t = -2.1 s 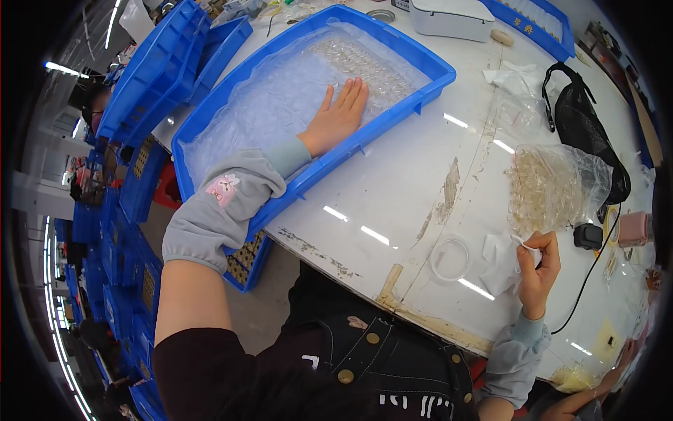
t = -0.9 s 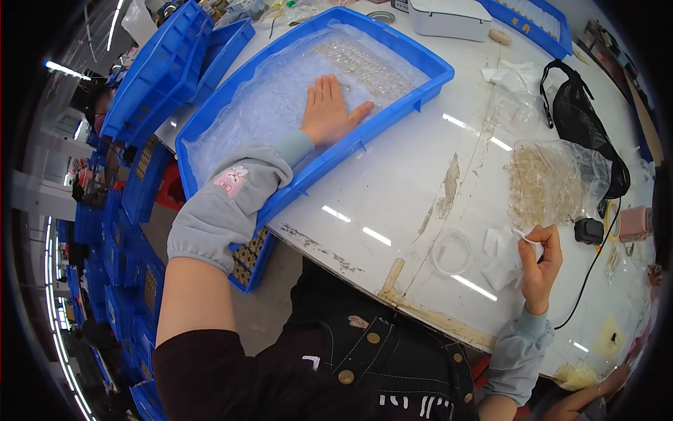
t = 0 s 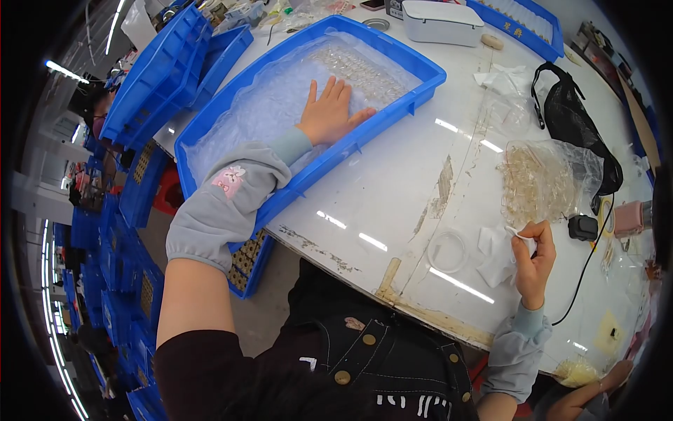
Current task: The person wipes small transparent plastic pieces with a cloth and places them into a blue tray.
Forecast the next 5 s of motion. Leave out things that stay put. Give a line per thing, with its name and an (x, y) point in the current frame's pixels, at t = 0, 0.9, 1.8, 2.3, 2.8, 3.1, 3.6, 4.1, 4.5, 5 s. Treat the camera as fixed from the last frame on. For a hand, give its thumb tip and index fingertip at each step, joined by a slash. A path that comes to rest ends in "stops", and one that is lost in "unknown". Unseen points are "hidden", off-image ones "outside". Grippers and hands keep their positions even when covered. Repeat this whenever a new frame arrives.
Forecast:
small transparent plastic piece: hidden (335, 94) (340, 86) (339, 77) (330, 90) (332, 80) (344, 82) (340, 94) (351, 90) (352, 90)
left hand: (370, 114)/(345, 83) (331, 102)/(324, 94) (341, 90)/(333, 89) (335, 79)/(331, 80) (327, 88)/(322, 88) (331, 83)/(325, 82) (337, 83)/(334, 83) (338, 94)/(333, 90) (347, 91)/(343, 91) (350, 90)/(341, 91)

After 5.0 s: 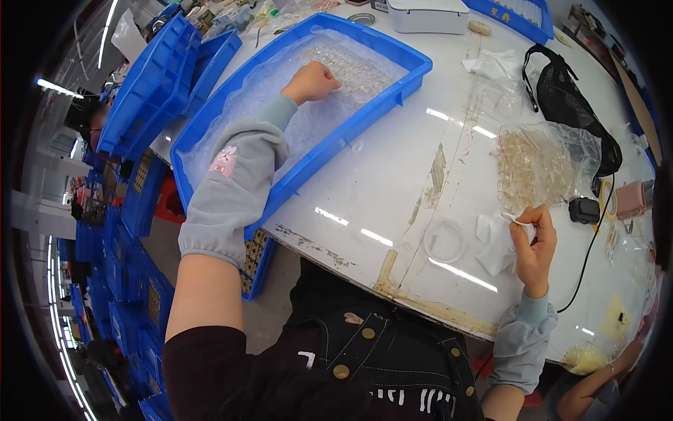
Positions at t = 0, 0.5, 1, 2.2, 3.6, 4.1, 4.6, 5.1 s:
white wiping cloth: (524, 226) (524, 227) (524, 226) (523, 226) (536, 222) (535, 221) (533, 220) (517, 219)
small transparent plastic piece: (340, 85) (325, 82) (330, 93) (329, 88) hidden hidden hidden hidden
left hand: (338, 86)/(329, 88) (326, 83)/(316, 84) (327, 93)/(318, 93) (326, 89)/(317, 88) (497, 200)/(491, 188) (496, 200)/(490, 192) (498, 195)/(495, 189) (498, 211)/(509, 200)
right hand: (516, 226)/(524, 226) (516, 226)/(524, 226) (516, 226)/(523, 226) (515, 226)/(523, 226) (529, 221)/(534, 220) (529, 218)/(533, 218) (527, 218)/(531, 217) (512, 219)/(518, 215)

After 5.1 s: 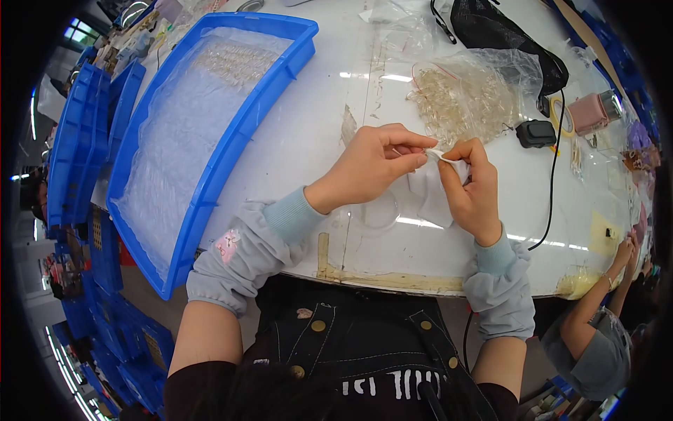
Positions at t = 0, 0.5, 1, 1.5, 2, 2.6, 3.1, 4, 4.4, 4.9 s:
white wiping cloth: (451, 162) (439, 172) (439, 166) (443, 168) (446, 173) (443, 174) (439, 168) (445, 169) (439, 173) (442, 176)
left hand: (424, 159)/(435, 143) (416, 155)/(424, 142) (417, 154)/(423, 142) (416, 156)/(425, 138) (418, 159)/(427, 140) (419, 162)/(429, 143) (418, 157)/(426, 140) (413, 150)/(420, 136) (415, 157)/(423, 142) (415, 163)/(421, 149)
right hand: (445, 164)/(451, 158) (433, 173)/(435, 165) (434, 172)/(434, 159) (435, 171)/(438, 163) (437, 174)/(443, 168) (433, 179)/(438, 170) (433, 173)/(434, 162) (437, 171)/(439, 161) (433, 174)/(434, 166) (432, 178)/(435, 170)

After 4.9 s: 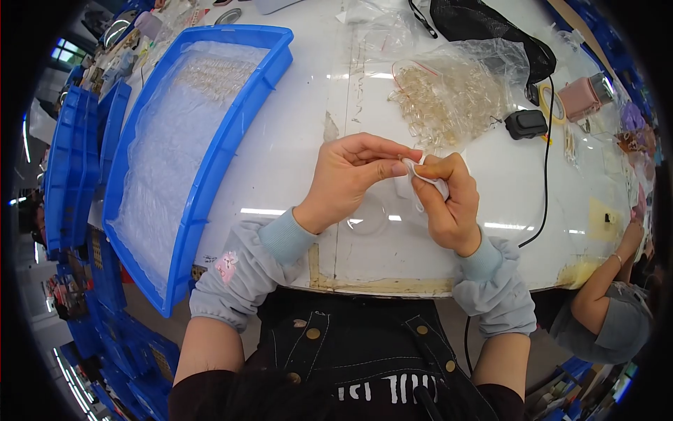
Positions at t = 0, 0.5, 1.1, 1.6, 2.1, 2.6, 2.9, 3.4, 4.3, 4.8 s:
small transparent plastic piece: (410, 164) (411, 165) (408, 161) (410, 163) (407, 156) (287, 175) (191, 104) (214, 102) (225, 97) hidden
left hand: (398, 167)/(403, 153) (400, 168)/(404, 155) (397, 165)/(401, 150) (397, 164)/(402, 151) (397, 160)/(399, 144) (272, 180)/(272, 154) (189, 113)/(189, 100) (211, 105)/(207, 100) (219, 98)/(220, 95) (306, 114)/(310, 110)

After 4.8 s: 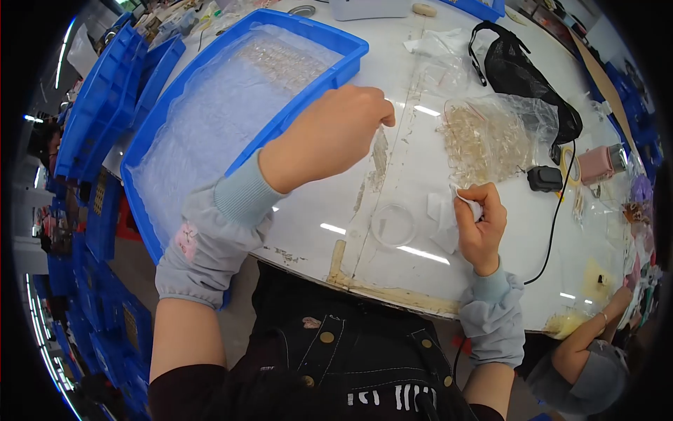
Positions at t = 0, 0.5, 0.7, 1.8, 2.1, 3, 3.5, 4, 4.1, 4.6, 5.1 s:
white wiping cloth: (469, 203) (470, 202) (469, 201) (460, 203) (461, 204) (466, 210) (455, 205) (455, 205) (459, 205) (474, 209) (460, 209)
small transparent plastic piece: hidden hidden (454, 157) (449, 198) (448, 197) (453, 202) (451, 203) (451, 202) (451, 201) (450, 196) (448, 201)
left hand: (379, 121)/(382, 119) (451, 167)/(450, 158) (450, 162)/(444, 153) (441, 204)/(449, 193) (441, 203)/(451, 190) (445, 209)/(454, 194) (447, 207)/(448, 199) (446, 204)/(447, 196) (445, 203)/(446, 194) (441, 204)/(449, 190) (441, 205)/(453, 193)

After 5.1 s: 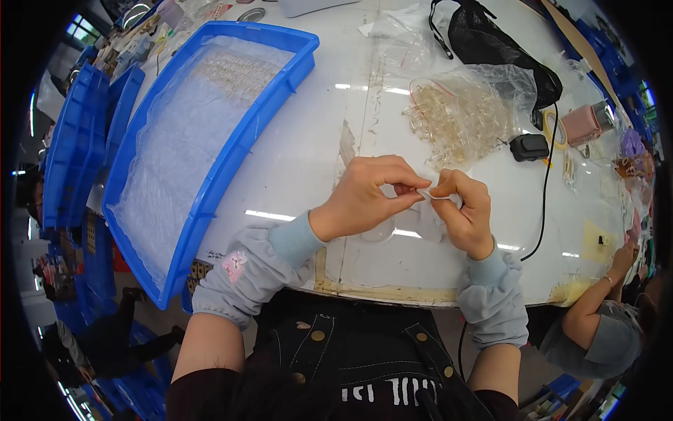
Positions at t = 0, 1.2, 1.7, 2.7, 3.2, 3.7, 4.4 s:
white wiping cloth: (439, 197) (450, 196) (453, 193) (452, 192) (451, 192) (450, 192) (449, 186)
small transparent plastic piece: (424, 192) (200, 115) (248, 114) hidden hidden hidden hidden
small transparent plastic piece: hidden hidden hidden hidden hidden (417, 130) (422, 152)
left hand: (417, 197)/(427, 182) (200, 123)/(199, 119) (244, 118)/(238, 115) (247, 120)/(244, 116) (376, 119)/(379, 109) (411, 135)/(403, 122) (418, 154)/(424, 148)

